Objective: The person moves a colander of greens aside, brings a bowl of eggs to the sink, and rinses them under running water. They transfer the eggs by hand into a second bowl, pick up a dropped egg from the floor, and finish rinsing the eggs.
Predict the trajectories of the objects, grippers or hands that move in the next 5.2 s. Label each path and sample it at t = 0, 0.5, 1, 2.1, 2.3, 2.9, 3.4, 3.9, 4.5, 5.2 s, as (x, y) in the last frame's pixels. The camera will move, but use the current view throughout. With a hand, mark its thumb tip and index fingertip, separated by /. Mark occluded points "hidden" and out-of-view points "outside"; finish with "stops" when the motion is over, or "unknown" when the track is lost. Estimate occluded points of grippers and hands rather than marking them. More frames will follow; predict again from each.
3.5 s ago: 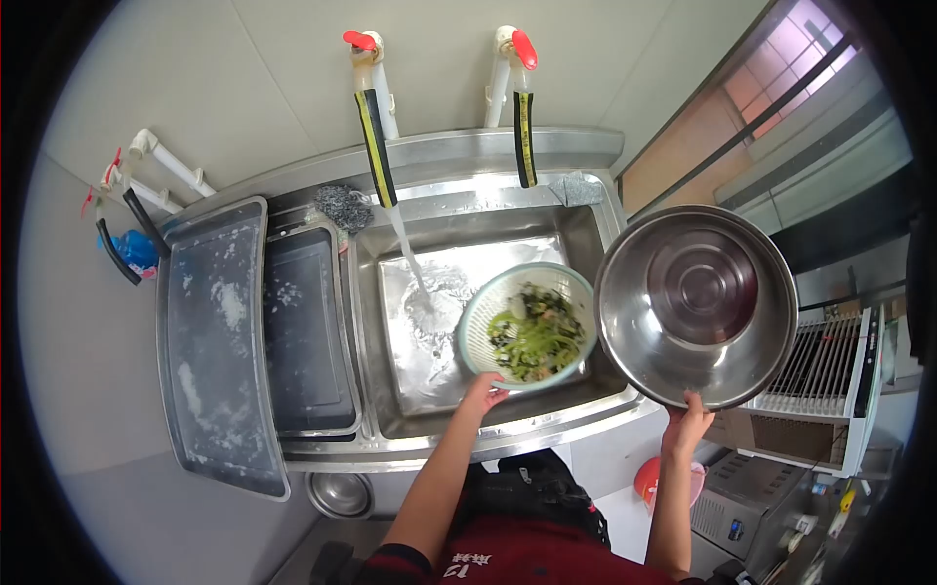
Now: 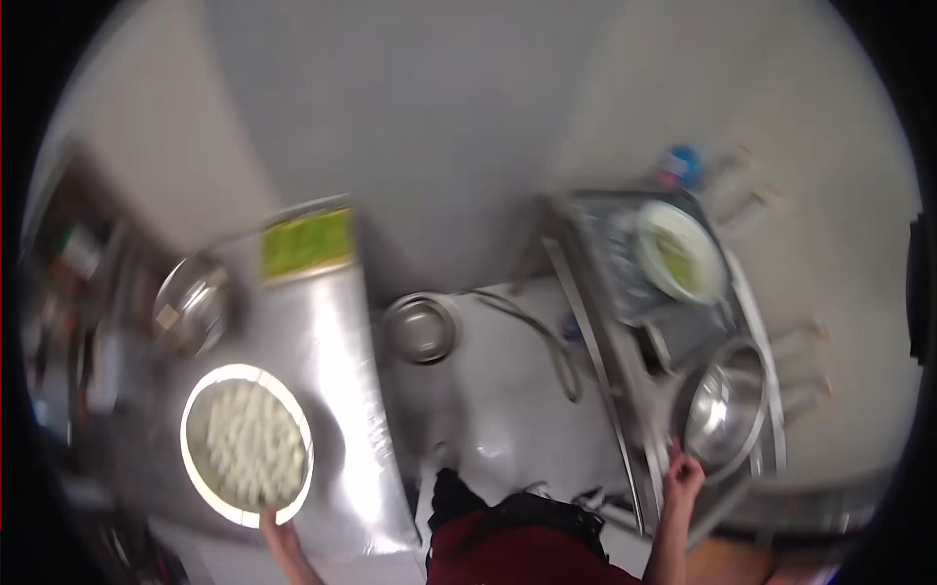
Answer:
wide shiny steel bowl: (723, 405) (740, 529) (710, 494) (681, 482) stops
steel bowl full of peeled eggs: (247, 445) (662, 409) (703, 416) (686, 403) stops
left hand: (278, 506)/(273, 491) (616, 456)/(613, 446) (690, 426)/(683, 420) (894, 412)/(892, 401) unknown
right hand: (688, 460)/(683, 446) (711, 556)/(712, 557) (713, 527)/(727, 527) unknown

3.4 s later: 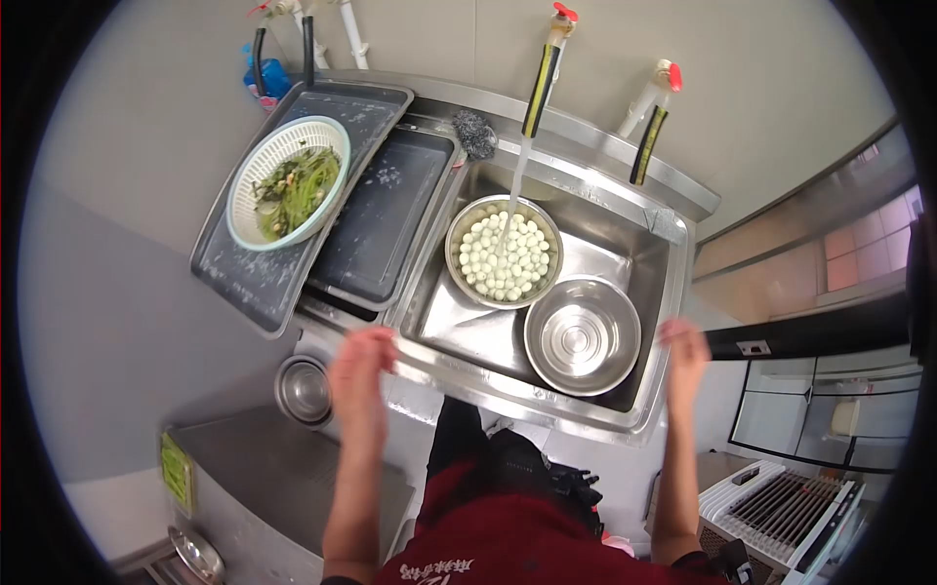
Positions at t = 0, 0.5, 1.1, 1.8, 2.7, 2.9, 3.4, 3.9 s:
left hand: (368, 354)/(386, 344) (478, 258)/(470, 258) (484, 226)/(492, 233) (473, 229)/(482, 231) (463, 228)/(467, 232) (469, 226)/(476, 238) (473, 244)/(475, 245) (480, 258)/(482, 251)
right hand: (679, 341)/(674, 338) (546, 267)/(552, 264) (516, 244)/(512, 249) (522, 233)/(521, 239) (531, 226)/(535, 230) (522, 224)/(511, 235) (512, 258)/(512, 245) (514, 260)/(514, 265)

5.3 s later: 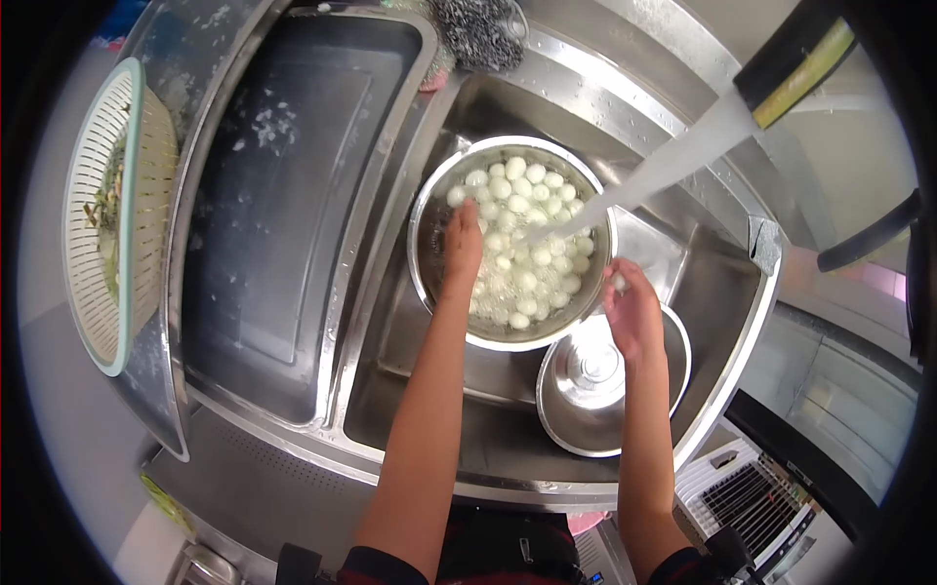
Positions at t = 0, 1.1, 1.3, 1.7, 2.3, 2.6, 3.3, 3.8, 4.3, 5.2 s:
small broken egg piece: (619, 282) (621, 482) hidden hidden hidden hidden hidden hidden hidden hidden
left hand: (467, 206)/(466, 206) (474, 239)/(476, 230) (487, 232)/(488, 222) (453, 211)/(438, 198) (485, 260)/(483, 246) (453, 234)/(456, 234) (451, 226)/(467, 215) (465, 198)/(479, 204) (462, 210)/(456, 199) (488, 224)/(489, 217)
right hand: (626, 267)/(617, 262) (623, 486)/(616, 477) (597, 553)/(594, 545) outside (640, 383)/(619, 372) (566, 242)/(574, 236) (608, 227)/(582, 219) (566, 209)/(535, 215) (596, 216)/(590, 206) (565, 240)/(561, 223)

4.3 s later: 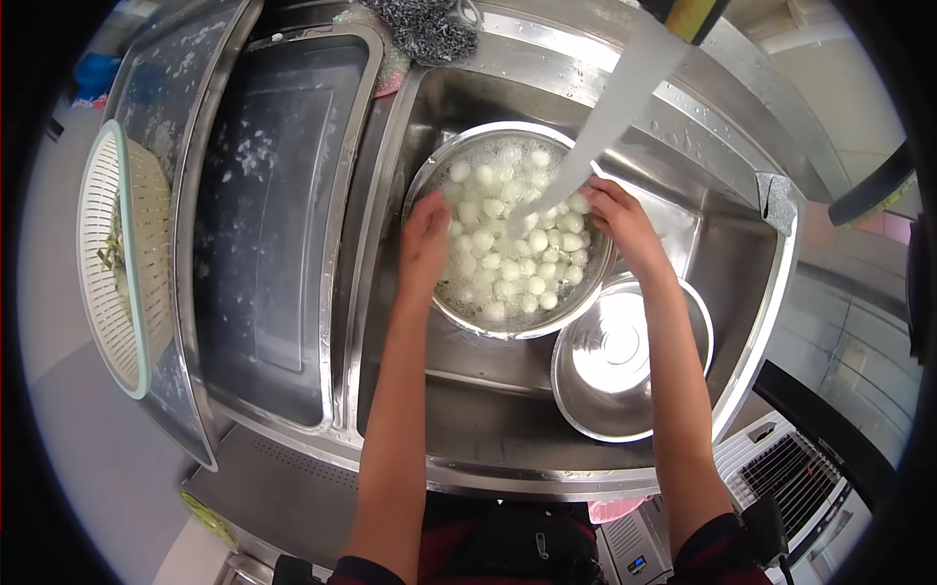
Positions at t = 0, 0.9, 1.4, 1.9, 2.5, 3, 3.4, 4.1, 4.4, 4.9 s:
left hand: (448, 205)/(445, 194) (476, 215)/(478, 207) (474, 188)/(472, 185) (480, 215)/(471, 197) (485, 238)/(495, 239) (468, 241)/(493, 237) (459, 239)/(494, 232) (439, 218)/(447, 209) (450, 195)/(464, 199) (467, 200)/(480, 198)
right hand: (588, 192)/(583, 182) (556, 221)/(552, 204) (539, 192)/(549, 188) (553, 218)/(547, 195) (521, 240)/(524, 225) (542, 234)/(522, 226) (538, 249)/(529, 227) (584, 208)/(578, 196) (559, 194)/(548, 200) (559, 216)/(545, 201)

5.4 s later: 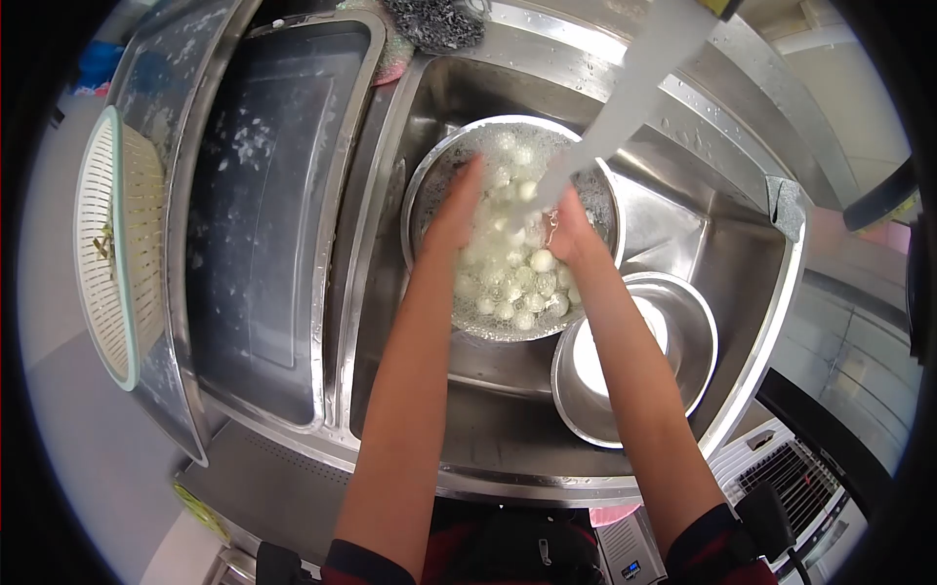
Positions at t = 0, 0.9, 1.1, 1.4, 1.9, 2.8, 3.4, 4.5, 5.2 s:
left hand: (480, 156)/(484, 161) (466, 225)/(438, 205) (457, 214)/(456, 215) (475, 205)/(480, 192) (465, 216)/(466, 212) (453, 213)/(466, 215) (465, 219)/(498, 210) (460, 173)/(495, 181) (466, 150)/(502, 162)
right hand: (557, 160)/(535, 174) (577, 210)/(574, 195) (576, 195)/(554, 196) (551, 196)/(528, 189) (562, 210)/(564, 208) (551, 211)/(542, 216) (568, 245)/(544, 211) (588, 191)/(557, 186) (564, 161)/(518, 171)

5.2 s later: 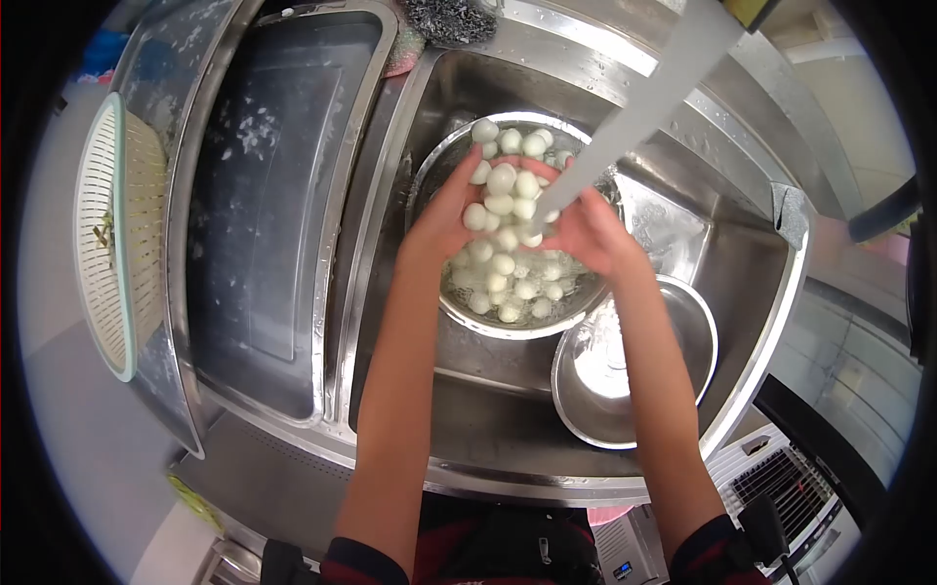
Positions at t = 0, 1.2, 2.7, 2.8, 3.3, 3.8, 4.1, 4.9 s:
handful of small peeled eggs: hidden hidden hidden hidden hidden (523, 267) (552, 274) (633, 337)
left hand: (474, 145)/(510, 158) (443, 208)/(444, 198) (474, 173)/(515, 182) (476, 182)/(520, 188) (454, 226)/(470, 219) (486, 227)/(500, 221) (520, 246)/(546, 232) (594, 354)/(605, 351)
right hand: (573, 160)/(526, 168) (605, 204)/(589, 192) (562, 179)/(530, 189) (565, 188)/(530, 195) (610, 222)/(583, 211) (566, 223)/(541, 218) (604, 251)/(573, 232) (652, 392)/(628, 371)

